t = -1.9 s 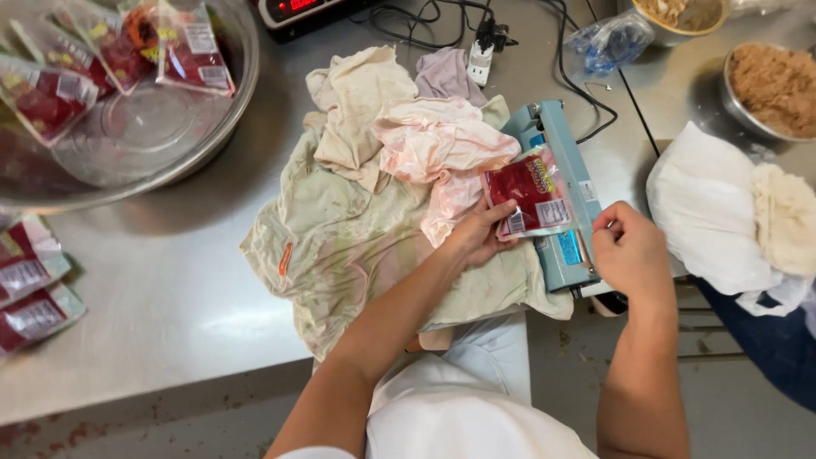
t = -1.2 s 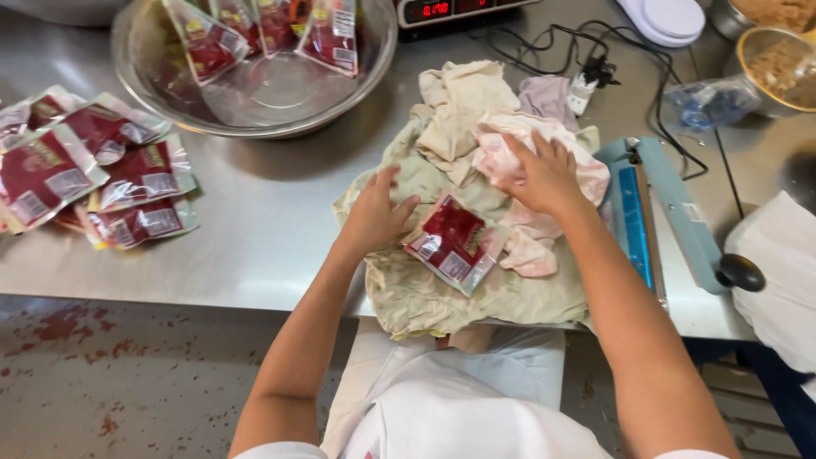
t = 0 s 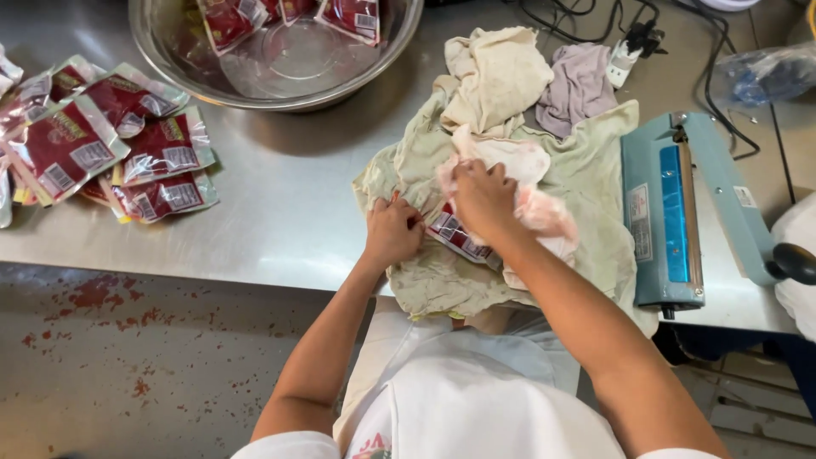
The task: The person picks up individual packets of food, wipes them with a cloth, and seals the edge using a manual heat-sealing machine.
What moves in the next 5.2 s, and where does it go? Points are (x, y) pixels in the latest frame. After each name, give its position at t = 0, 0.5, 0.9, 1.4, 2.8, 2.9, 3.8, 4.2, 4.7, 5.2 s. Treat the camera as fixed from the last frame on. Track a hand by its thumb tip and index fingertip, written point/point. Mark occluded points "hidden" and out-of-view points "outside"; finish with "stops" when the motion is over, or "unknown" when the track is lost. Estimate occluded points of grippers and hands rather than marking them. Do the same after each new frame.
red food packet: (459, 231) (468, 220) hidden hidden (474, 215) stops
pink-stained white cloth: (516, 204) (552, 243) (490, 202) (500, 219) (594, 261) (588, 263) (566, 271) (563, 275) (575, 261) (572, 266)
left hand: (422, 227)/(418, 226) (421, 228)/(417, 228) (420, 230)/(411, 225) (417, 224)/(411, 224) (486, 261)/(479, 259) (490, 255)/(483, 257) (493, 245)/(486, 250) (478, 270)/(481, 269) stops
right hand: (458, 199)/(458, 183) (511, 250)/(509, 230) (457, 229)/(444, 210) (463, 229)/(451, 211) (573, 242)/(586, 200) (562, 251)/(560, 212) (510, 267)/(503, 262) (517, 281)/(507, 286) (533, 241)/(527, 229) (525, 260)/(505, 243)

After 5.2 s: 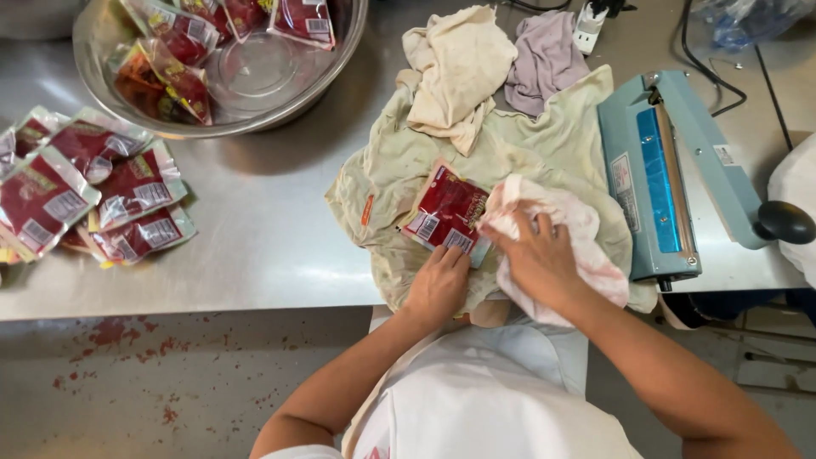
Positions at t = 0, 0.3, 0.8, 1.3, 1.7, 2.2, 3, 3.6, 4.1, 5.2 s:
red food packet: (450, 213) (458, 207) (201, 194) outside outside outside hidden hidden hidden hidden
red food packet: (180, 84) (180, 84) (180, 84) (180, 84) (185, 90) (238, 63) (472, 238) (471, 241) (470, 242) hidden
pink-stained white cloth: (555, 249) (565, 226) (566, 229) (560, 214) (561, 204) (561, 197) (565, 199) (565, 199) (565, 199) (462, 255)
left hand: (463, 267)/(463, 267) (465, 257)/(460, 261) (84, 188)/(90, 175) (97, 82)/(91, 68) (153, 64)/(162, 59) (188, 43)/(211, 25) (451, 224)/(447, 218) (426, 217)/(435, 225) (428, 220)/(435, 220) (426, 236)/(418, 228)
right hand: (506, 250)/(484, 235) (533, 214)/(512, 186) (541, 223)/(515, 191) (530, 213)/(514, 190) (535, 214)/(521, 187) (505, 169)/(494, 145) (505, 232)/(505, 234) (523, 236)/(521, 241) (530, 231)/(526, 222) (436, 236)/(434, 210)

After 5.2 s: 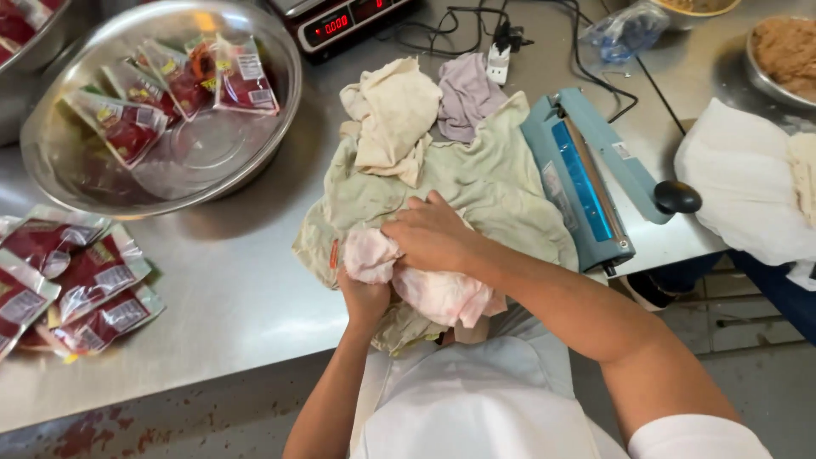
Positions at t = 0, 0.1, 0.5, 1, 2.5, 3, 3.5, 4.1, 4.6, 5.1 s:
red food packet: hidden hidden hidden (426, 258) (415, 252) (407, 247) (413, 259) (483, 256) (577, 218) (550, 182)
pink-stained white cloth: (427, 274) (425, 273) (456, 271) (509, 251) (503, 190) (489, 150) stops
left hand: (390, 263)/(381, 257) (385, 267)/(381, 266) (393, 262)/(393, 266) (389, 257)/(386, 258) (383, 253)/(381, 253) (363, 248)/(363, 249) (370, 255)/(373, 254) (430, 265)/(471, 250) (559, 222)/(556, 215) (537, 192)/(526, 178)
right hand: (399, 261)/(393, 237) (409, 255)/(404, 244) (448, 237)/(444, 235) (498, 213)/(499, 189) (502, 163)/(494, 128) (439, 214)/(438, 218) (439, 241)/(439, 208) (514, 243)/(518, 257) (620, 205)/(616, 200) (687, 123)/(665, 125)

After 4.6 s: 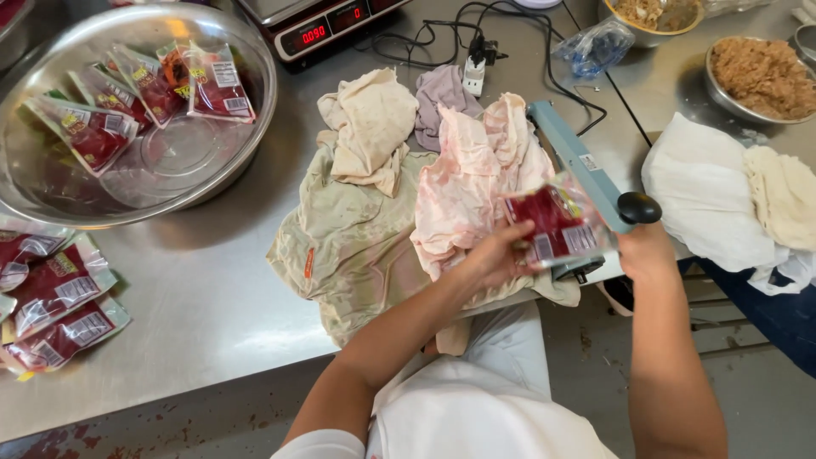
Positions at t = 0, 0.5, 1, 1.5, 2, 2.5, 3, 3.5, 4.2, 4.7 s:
red food packet: (553, 223) (528, 187) (533, 182) (526, 182) (526, 185) (530, 192) (531, 191) (528, 190) (534, 184) (498, 179)
blue heat sealer with black-knobbed lever: (581, 172) (581, 172) (581, 172) (564, 176) (564, 179) (566, 183) (571, 181) (566, 183) (568, 182) (575, 184)
left hand: (535, 228)/(534, 220) (515, 198)/(505, 184) (517, 199)/(507, 182) (517, 192)/(505, 179) (518, 200)/(505, 185) (519, 208)/(507, 187) (519, 210)/(507, 190) (519, 204)/(508, 184) (533, 193)/(523, 174) (486, 189)/(473, 168)
right hand: (594, 212)/(590, 206) (654, 133)/(635, 135) (651, 81)/(639, 75) (601, 201)/(601, 182) (594, 218)/(590, 226) (607, 228)/(599, 233) (623, 209)/(611, 212) (610, 229)/(599, 234) (609, 227)/(600, 231) (606, 181)/(603, 148)

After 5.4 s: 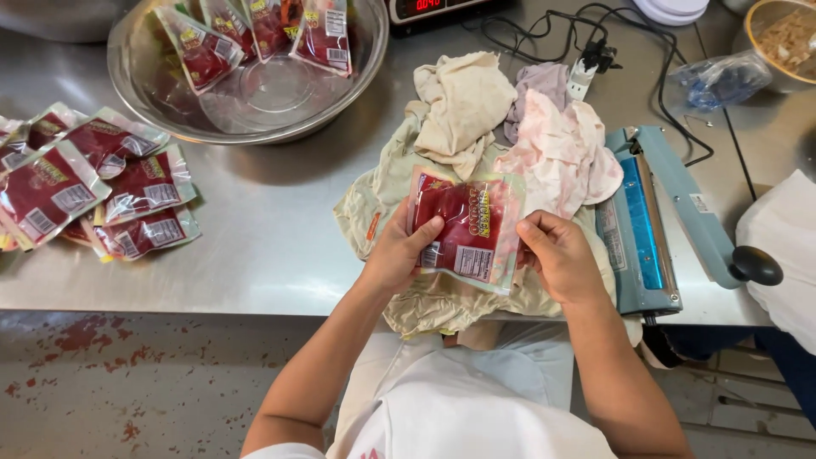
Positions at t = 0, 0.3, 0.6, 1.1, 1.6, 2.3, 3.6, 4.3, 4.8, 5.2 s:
red food packet: (464, 228) (466, 229) (467, 233) (460, 237) (422, 229) (422, 229) (623, 213) (611, 212) (614, 211) (629, 201)
left hand: (450, 219)/(442, 195) (452, 219)/(446, 197) (450, 222)/(443, 203) (448, 230)/(439, 205) (444, 228)/(449, 205) (443, 228)/(450, 196) (617, 220)/(614, 211) (608, 213)/(603, 211) (609, 213)/(602, 209) (623, 211)/(614, 192)
right hand: (523, 223)/(519, 237) (522, 223)/(520, 240) (523, 227)/(520, 242) (512, 234)/(510, 249) (500, 242)/(492, 233) (468, 248)/(471, 242) (735, 218)/(741, 195) (696, 266)/(698, 246) (695, 267)/(697, 250) (743, 220)/(730, 215)

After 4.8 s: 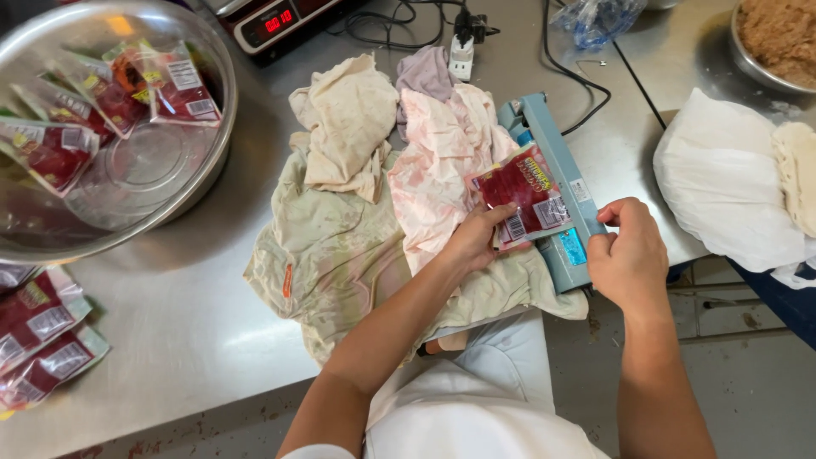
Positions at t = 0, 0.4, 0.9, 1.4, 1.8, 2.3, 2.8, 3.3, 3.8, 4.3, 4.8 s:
red food packet: (523, 196) (528, 187) (372, 272) (360, 283) hidden hidden hidden (347, 294) (357, 283) (356, 272) (350, 271)
pink-stained white cloth: (444, 166) (444, 166) (442, 183) (448, 182) (362, 263) (401, 278) (374, 258) (399, 251) (485, 246) (484, 249) (456, 274)
left hand: (516, 203)/(511, 196) (523, 202)/(514, 181) (351, 283)/(335, 238) (310, 293)/(304, 282) (305, 320)/(304, 318) (303, 315)/(304, 319) (305, 318)/(301, 322) (304, 315)/(300, 320) (303, 313)/(291, 303) (377, 309)/(372, 307) (377, 307)/(374, 313)
right hand: (607, 239)/(604, 222) (626, 192)/(617, 185) (447, 206)/(446, 176) (445, 150)/(418, 132) (325, 321)/(310, 301) (403, 358)/(370, 342) (341, 319)/(311, 302) (359, 278)/(330, 254) (447, 276)/(438, 253) (418, 278)/(437, 247) (411, 323)/(392, 313)

